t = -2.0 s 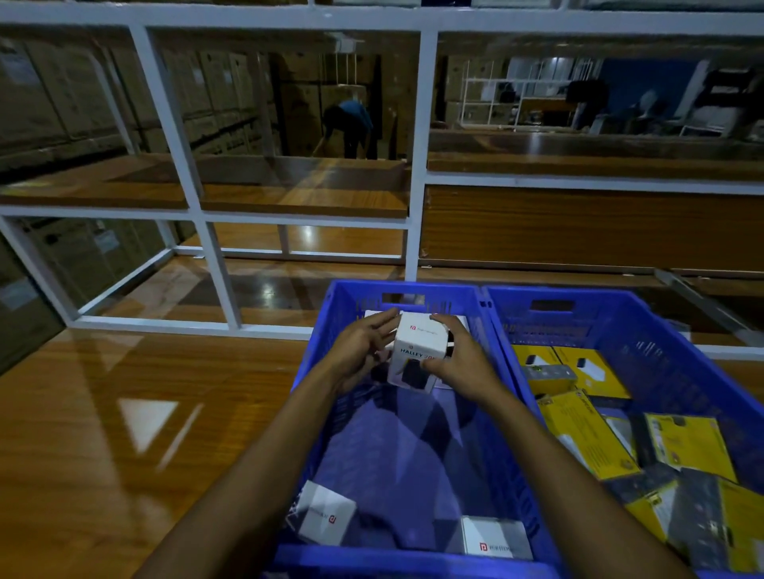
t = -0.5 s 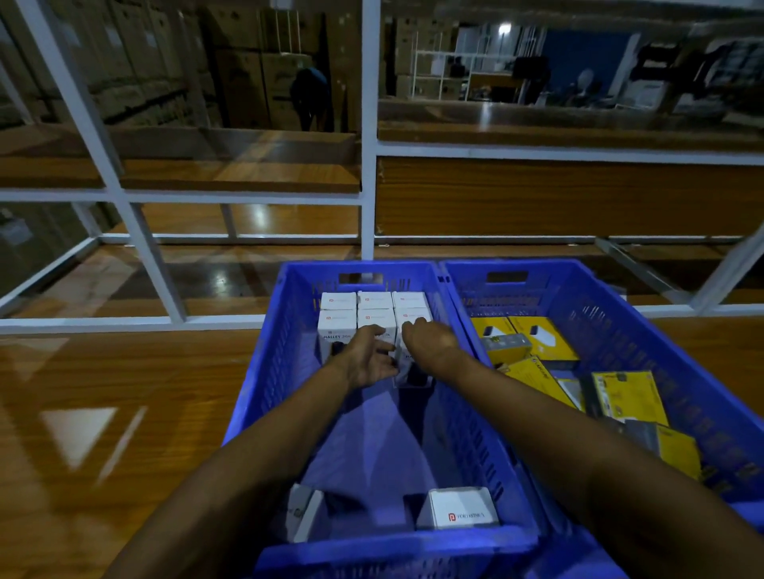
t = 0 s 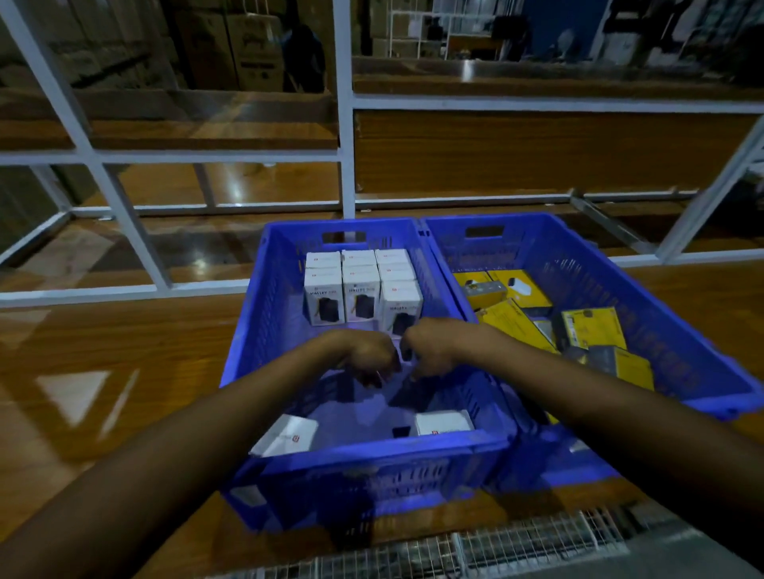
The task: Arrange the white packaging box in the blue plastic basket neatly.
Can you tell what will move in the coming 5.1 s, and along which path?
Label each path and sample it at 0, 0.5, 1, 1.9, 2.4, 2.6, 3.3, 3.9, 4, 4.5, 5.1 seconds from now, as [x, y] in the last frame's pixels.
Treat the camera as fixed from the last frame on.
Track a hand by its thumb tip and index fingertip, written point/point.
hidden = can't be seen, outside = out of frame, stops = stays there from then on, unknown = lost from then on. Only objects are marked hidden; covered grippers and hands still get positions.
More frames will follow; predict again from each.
white charger box: [443, 424] [434, 420] [434, 408] [360, 290] [353, 290] [359, 289] [362, 298] [362, 296] [362, 296] [361, 299] [349, 302]
left hand: [392, 374]/[396, 377] [395, 421]/[396, 419] [430, 412]/[429, 373] [356, 272]/[357, 274] [339, 264]/[351, 276] [321, 251]/[349, 282] [337, 260]/[359, 295] [352, 285]/[349, 291] [349, 294]/[354, 294] [345, 301]/[349, 294] [318, 331]/[324, 339]
right hand: [414, 373]/[413, 360] [442, 445]/[431, 404] [424, 376]/[418, 360] [379, 271]/[376, 274] [365, 288]/[366, 259] [372, 292]/[367, 262] [387, 300]/[377, 281] [382, 301]/[376, 282] [382, 302]/[376, 282] [375, 303]/[375, 287] [336, 332]/[347, 330]

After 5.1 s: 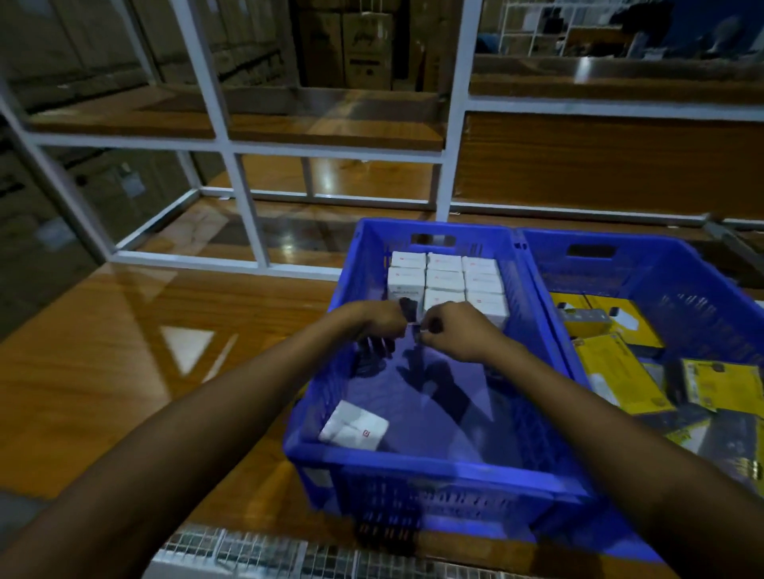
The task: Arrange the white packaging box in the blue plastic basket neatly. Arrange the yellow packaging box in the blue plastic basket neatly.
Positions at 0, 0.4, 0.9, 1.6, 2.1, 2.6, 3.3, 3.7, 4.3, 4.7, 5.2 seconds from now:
white charger box: [355, 427] [346, 421] [393, 363] [432, 254] [443, 276] [444, 285] [403, 298] [405, 305] [406, 315] stops
left hand: [399, 332]/[404, 341] [375, 360]/[383, 367] [398, 280]/[403, 287] [422, 253]/[429, 253] [414, 259]/[422, 253] [427, 299]/[431, 280] [383, 248]/[404, 267] [385, 260]/[409, 274] [393, 275]/[407, 283] [402, 261]/[402, 269] [502, 235]/[519, 241]
right hand: [418, 336]/[428, 336] [349, 445]/[358, 415] [407, 334]/[403, 336] [447, 266]/[446, 272] [470, 276]/[464, 255] [453, 255]/[455, 255] [403, 298]/[417, 261] [409, 304]/[420, 267] [423, 312]/[421, 275] [434, 318]/[436, 264] [521, 274]/[531, 245]

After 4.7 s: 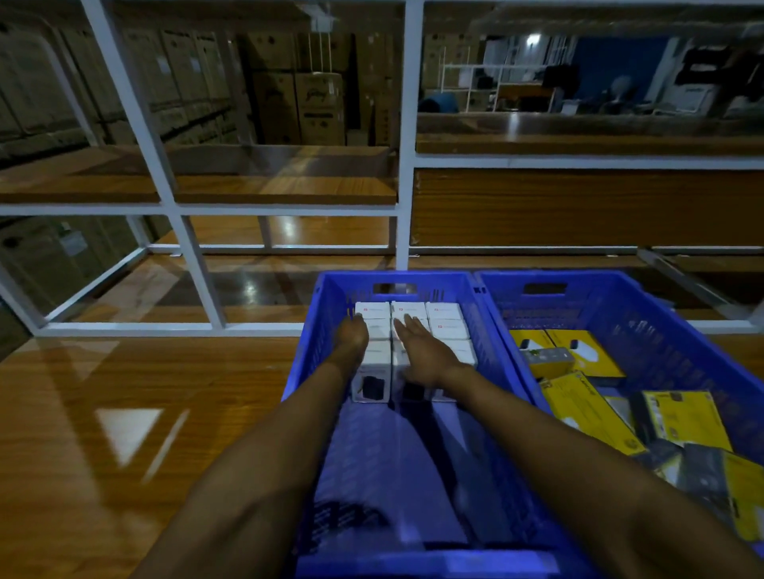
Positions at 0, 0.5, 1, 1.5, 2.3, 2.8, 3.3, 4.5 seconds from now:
yellow and grey box: [548, 363] [548, 363] [548, 363] [579, 353] [617, 331] [602, 296] [581, 307] [604, 339]
left hand: [362, 315]/[363, 322] [458, 285]/[475, 289] [564, 338]/[563, 314] [555, 365]/[541, 349] [576, 295]/[569, 300] [559, 299]/[553, 294] [533, 287]/[557, 289] [590, 359]/[588, 350]
right hand: [400, 372]/[397, 315] [481, 324]/[486, 293] [614, 328]/[609, 305] [597, 364]/[584, 332] [634, 305]/[609, 317] [633, 316]/[626, 305] [613, 348]/[633, 317] [612, 344]/[603, 349]

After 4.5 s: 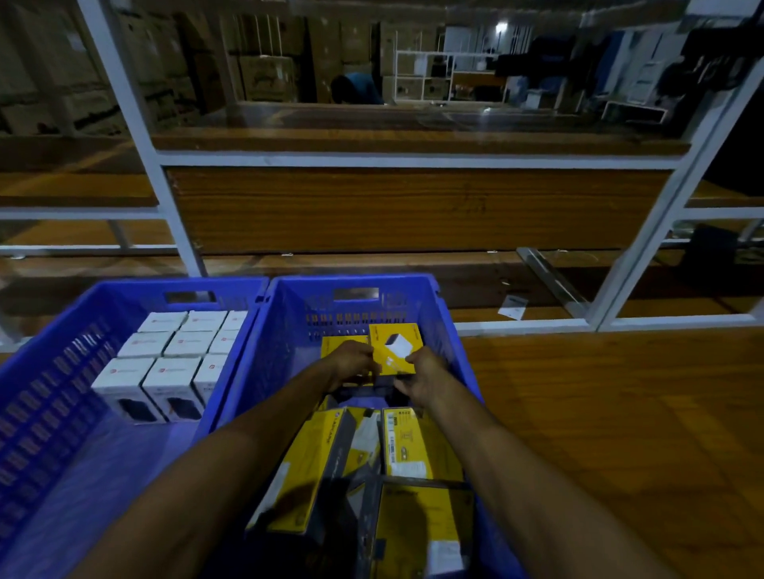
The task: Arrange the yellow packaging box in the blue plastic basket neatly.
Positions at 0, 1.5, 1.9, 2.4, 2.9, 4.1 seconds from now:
yellow and grey box: [418, 444] [379, 375] [339, 324] [350, 323] [334, 315] [354, 310]
left hand: [379, 370]/[373, 362] [381, 362]/[381, 354] [337, 312]/[334, 315] [340, 318]/[331, 307] [322, 312]/[321, 310] [334, 314]/[314, 301]
right hand: [403, 354]/[404, 358] [399, 318]/[401, 318] [329, 354]/[362, 315] [375, 345]/[365, 325] [363, 339]/[365, 324] [374, 322]/[373, 314]

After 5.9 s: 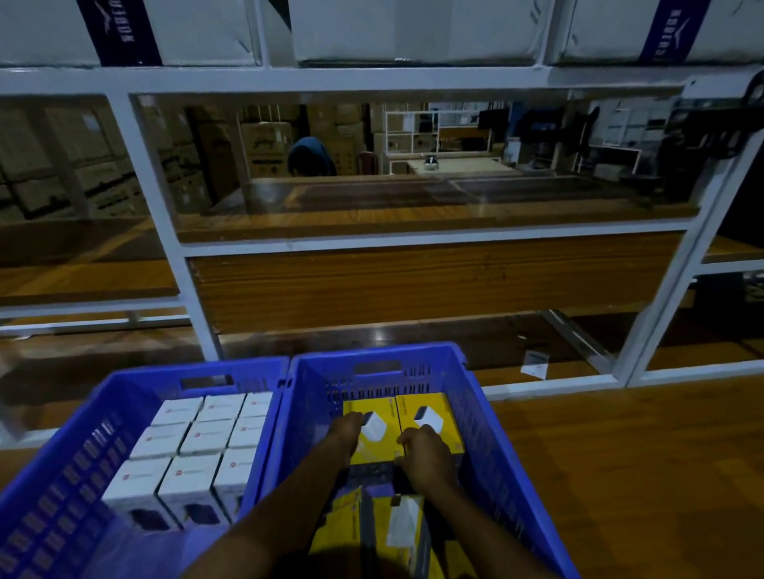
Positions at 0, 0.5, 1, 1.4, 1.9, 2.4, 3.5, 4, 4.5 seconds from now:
yellow and grey box: [372, 431] [361, 439] [351, 487] [361, 525] stops
yellow and grey box: [341, 531] [341, 531] [341, 531] [330, 578] [380, 496] [381, 442] [374, 386] [404, 410] [365, 385]
left hand: [368, 417]/[362, 423] [352, 403]/[358, 410] [362, 396]/[362, 406] [379, 447]/[367, 468] [360, 408]/[371, 436] [359, 410]/[346, 411] [363, 397]/[362, 392] [367, 402]/[374, 394] [358, 398]/[350, 378]
right hand: [399, 457]/[400, 437] [398, 455]/[396, 438] [402, 461]/[404, 459] [326, 503]/[354, 515] [386, 437]/[390, 445] [377, 415]/[381, 410] [405, 392]/[406, 384] [435, 375]/[441, 358] [398, 415]/[389, 402]

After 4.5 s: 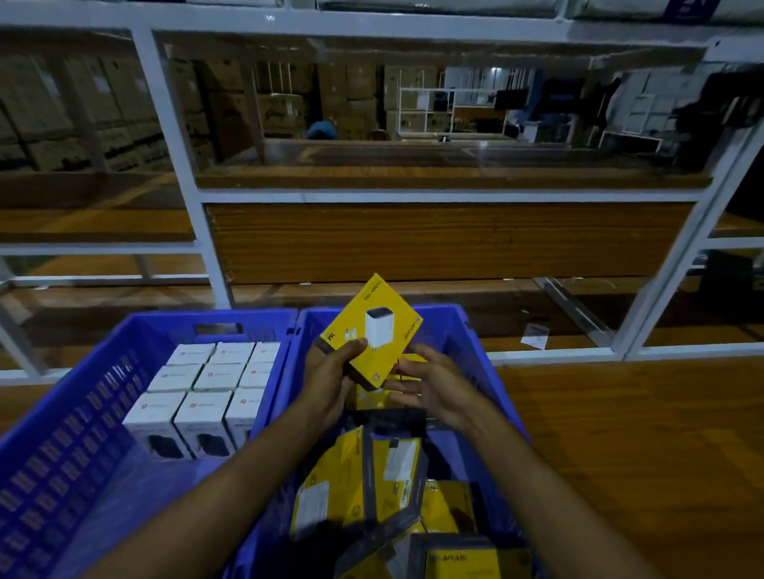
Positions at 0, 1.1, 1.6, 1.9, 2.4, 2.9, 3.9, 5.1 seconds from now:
yellow and grey box: [371, 330] [387, 339] [403, 369] [413, 369] [427, 374] [427, 371] [436, 371] [436, 371]
yellow and grey box: [331, 492] [331, 492] [331, 492] [331, 492] [331, 492] [331, 492] [350, 476] [393, 367]
left hand: [363, 343]/[356, 326] [355, 335]/[357, 325] [380, 371]/[385, 376] [384, 386]/[392, 375] [384, 395]/[379, 383] [399, 387]/[405, 385] [328, 430]/[330, 430] [371, 367]/[386, 354]
right hand: [401, 361]/[392, 351] [413, 350]/[407, 346] [419, 366]/[418, 381] [425, 377]/[423, 383] [436, 377]/[434, 390] [441, 383]/[437, 380] [353, 431]/[376, 440] [370, 374]/[374, 367]

